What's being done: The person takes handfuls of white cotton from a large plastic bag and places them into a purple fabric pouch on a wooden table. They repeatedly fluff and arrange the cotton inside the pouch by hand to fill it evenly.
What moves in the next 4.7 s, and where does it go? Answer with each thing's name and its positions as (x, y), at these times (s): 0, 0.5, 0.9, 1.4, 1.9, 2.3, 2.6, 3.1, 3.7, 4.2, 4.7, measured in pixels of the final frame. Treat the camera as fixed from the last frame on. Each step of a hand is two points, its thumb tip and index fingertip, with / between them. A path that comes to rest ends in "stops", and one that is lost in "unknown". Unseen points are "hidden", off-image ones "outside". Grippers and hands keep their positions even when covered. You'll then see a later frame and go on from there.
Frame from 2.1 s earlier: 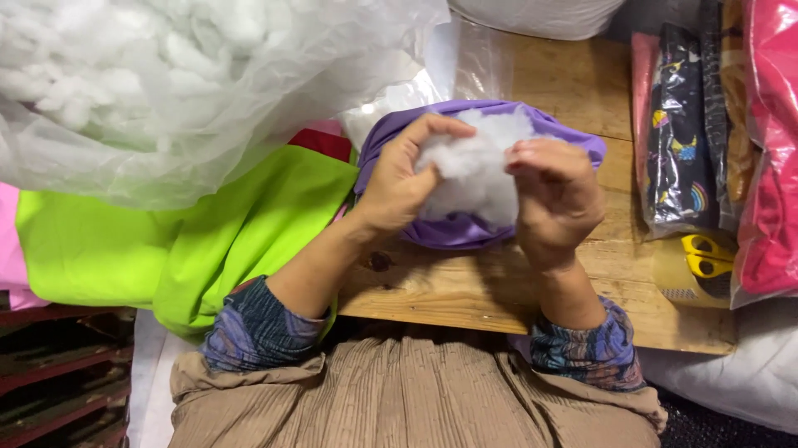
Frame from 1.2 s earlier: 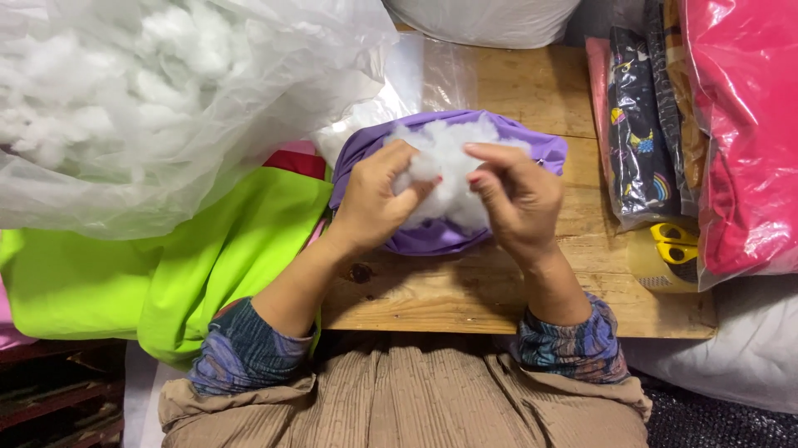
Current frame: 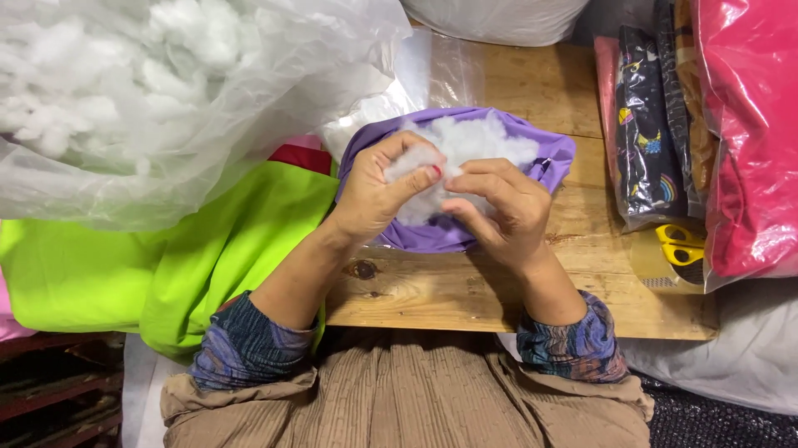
handful of white cotton: (426, 174) (425, 169) (443, 176) (460, 155) (435, 167) (453, 164) (445, 156) (448, 160) (454, 160) (431, 177) (456, 184)
left hand: (440, 166)/(437, 153) (411, 172)/(424, 118) (441, 174)/(445, 148) (434, 163)/(428, 147) (441, 173)/(431, 131) (436, 174)/(432, 138) (416, 151)/(409, 120) (416, 158)/(404, 119) (436, 174)/(426, 135) (446, 182)/(439, 136) (450, 198)/(457, 155)
right hand: (441, 199)/(446, 183) (481, 166)/(475, 152) (463, 172)/(470, 168) (570, 156)/(569, 156) (457, 187)/(476, 141) (513, 156)/(513, 157) (595, 156)/(587, 150) (536, 169)/(556, 149) (537, 159)/(536, 155) (450, 200)/(448, 196) (490, 181)/(498, 171)

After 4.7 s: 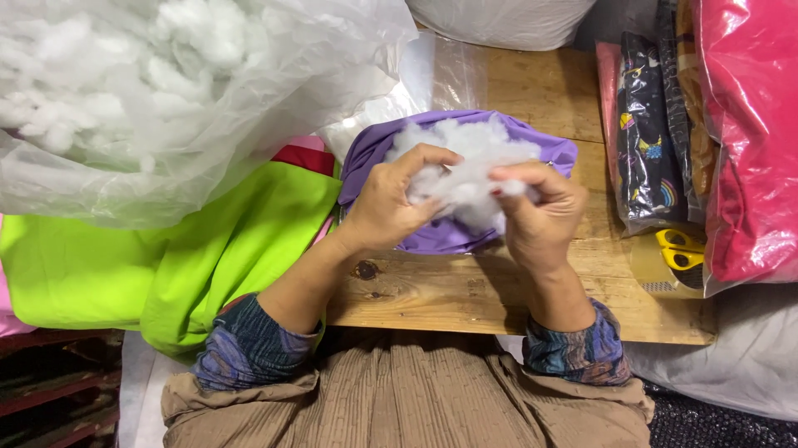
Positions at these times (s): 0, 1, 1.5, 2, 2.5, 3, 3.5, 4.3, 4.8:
handful of white cotton: (459, 185) (447, 182) (462, 170) (461, 172) (453, 189) (419, 188) (446, 188) (494, 156) (463, 166)
left hand: (452, 199)/(460, 156) (442, 183)/(451, 141) (420, 159)/(411, 112) (431, 184)/(440, 150) (413, 192)/(430, 128) (423, 186)/(429, 132) (437, 196)/(444, 136) (409, 139)/(412, 139) (449, 177)/(455, 177)
right hand: (492, 183)/(500, 173) (464, 192)/(466, 184) (516, 199)/(519, 189) (484, 179)/(497, 175) (480, 201)/(495, 187) (431, 205)/(422, 189) (452, 190)/(449, 161) (585, 165)/(574, 150) (475, 172)/(471, 152)

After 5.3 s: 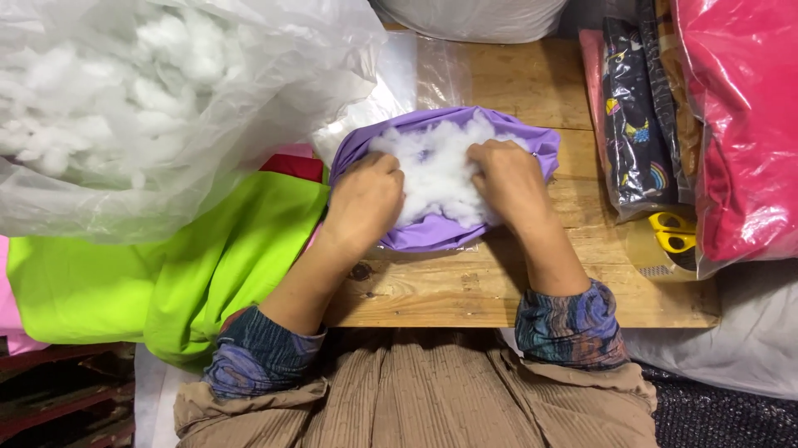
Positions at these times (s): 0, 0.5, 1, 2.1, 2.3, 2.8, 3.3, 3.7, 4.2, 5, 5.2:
handful of white cotton: (436, 172) (451, 160) (451, 160) (451, 160) (451, 160) (451, 160) (451, 160) hidden hidden hidden hidden
handful of white cotton: hidden hidden hidden hidden hidden hidden (123, 113) (253, 141) (423, 122) (419, 136) (428, 138)
left hand: (396, 197)/(393, 189) (468, 181)/(460, 123) (424, 193)/(422, 149) (443, 180)/(435, 116) (420, 185)/(396, 109) (145, 145)/(79, 92) (119, 129)/(114, 123) (239, 142)/(239, 139) (432, 112)/(439, 87) (424, 143)/(413, 141) (425, 148)/(421, 144)
right hand: (480, 178)/(471, 164) (477, 177)/(466, 123) (443, 183)/(445, 141) (459, 172)/(466, 110) (403, 194)/(413, 112) (146, 131)/(73, 92) (143, 110)/(121, 110) (240, 134)/(234, 121) (432, 132)/(421, 86) (472, 132)/(471, 131) (512, 117)/(507, 100)

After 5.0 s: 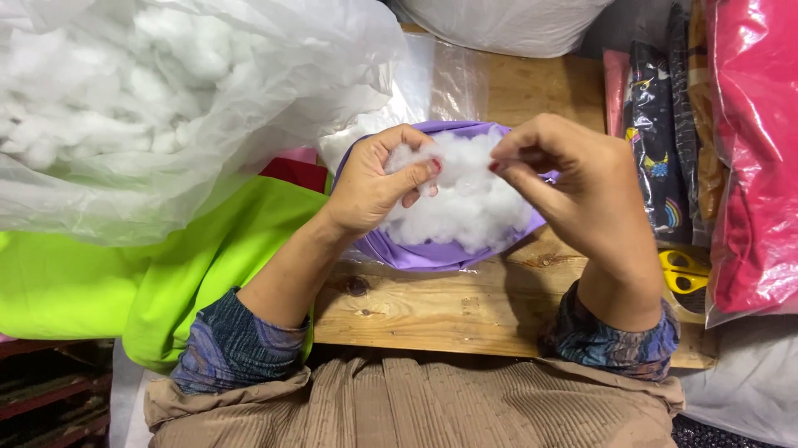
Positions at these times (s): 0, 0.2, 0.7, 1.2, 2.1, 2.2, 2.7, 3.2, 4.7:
handful of white cotton: (439, 159) (449, 163) (420, 172) (428, 167) (421, 169) (422, 164) (393, 159) (417, 157) (425, 161)
left hand: (442, 165)/(430, 162) (443, 170)/(439, 165) (417, 165)/(445, 161) (442, 165)/(438, 164) (431, 162)/(436, 140) (431, 157)/(433, 124) (419, 135)/(418, 131) (431, 145)/(431, 142) (422, 179)/(445, 121)
right hand: (498, 162)/(497, 162) (543, 152)/(541, 134) (527, 173)/(513, 162) (453, 188)/(461, 122) (450, 183)/(446, 179) (455, 175)/(456, 168) (458, 222)/(442, 194) (462, 175)/(453, 175) (449, 156)/(444, 164)

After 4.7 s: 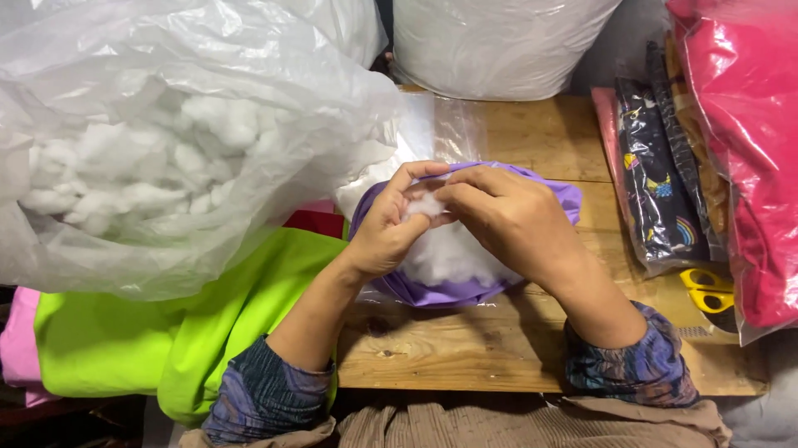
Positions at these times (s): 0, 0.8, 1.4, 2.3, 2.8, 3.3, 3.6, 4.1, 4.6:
handful of white cotton: (426, 203) (430, 212) (405, 234) (461, 224) (458, 224) (458, 224) (458, 224) (458, 224) hidden
left hand: (429, 220)/(445, 168) (428, 236)/(442, 157) (408, 216)/(411, 148) (458, 245)/(461, 226) (450, 240)/(438, 227) (439, 239)/(435, 199) (459, 228)/(454, 186) (451, 242)/(450, 195) (432, 260)/(418, 196)
right hand: (450, 198)/(446, 205) (451, 196)/(449, 200) (415, 241)/(408, 223) (471, 239)/(474, 231) (472, 234)/(459, 207) (462, 238)/(458, 202) (465, 241)/(463, 192) (457, 234)/(455, 191) (441, 253)/(435, 205)

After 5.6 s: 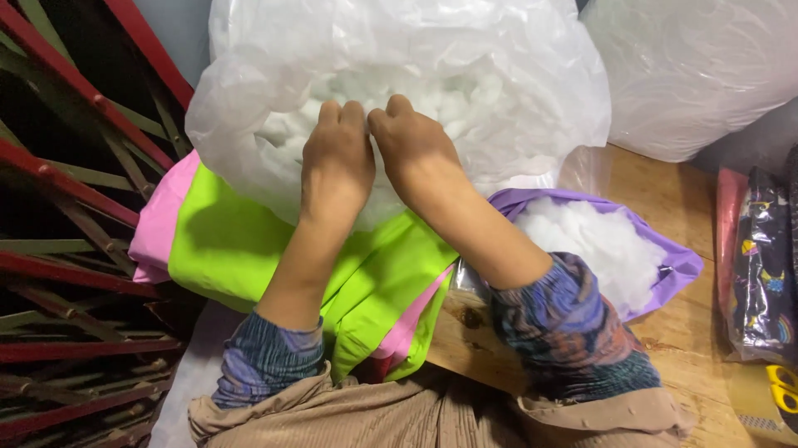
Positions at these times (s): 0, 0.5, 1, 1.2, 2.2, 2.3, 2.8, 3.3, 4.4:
handful of white cotton: (368, 109) (387, 136) (463, 159) (533, 177) (662, 200) (673, 207) (685, 205) (693, 206) (684, 207)
left hand: (357, 131)/(356, 135) (392, 149)/(397, 130) (464, 159)/(464, 138) (528, 167)/(528, 140) (683, 198)/(673, 168) (676, 209)/(676, 174) (667, 217)/(698, 195) (679, 218)/(693, 194) (689, 212)/(676, 198)
right hand: (405, 152)/(392, 144) (428, 135)/(423, 131) (493, 179)/(485, 137) (539, 198)/(562, 150) (668, 229)/(702, 189) (676, 236)/(742, 178) (786, 239)/outside outside outside

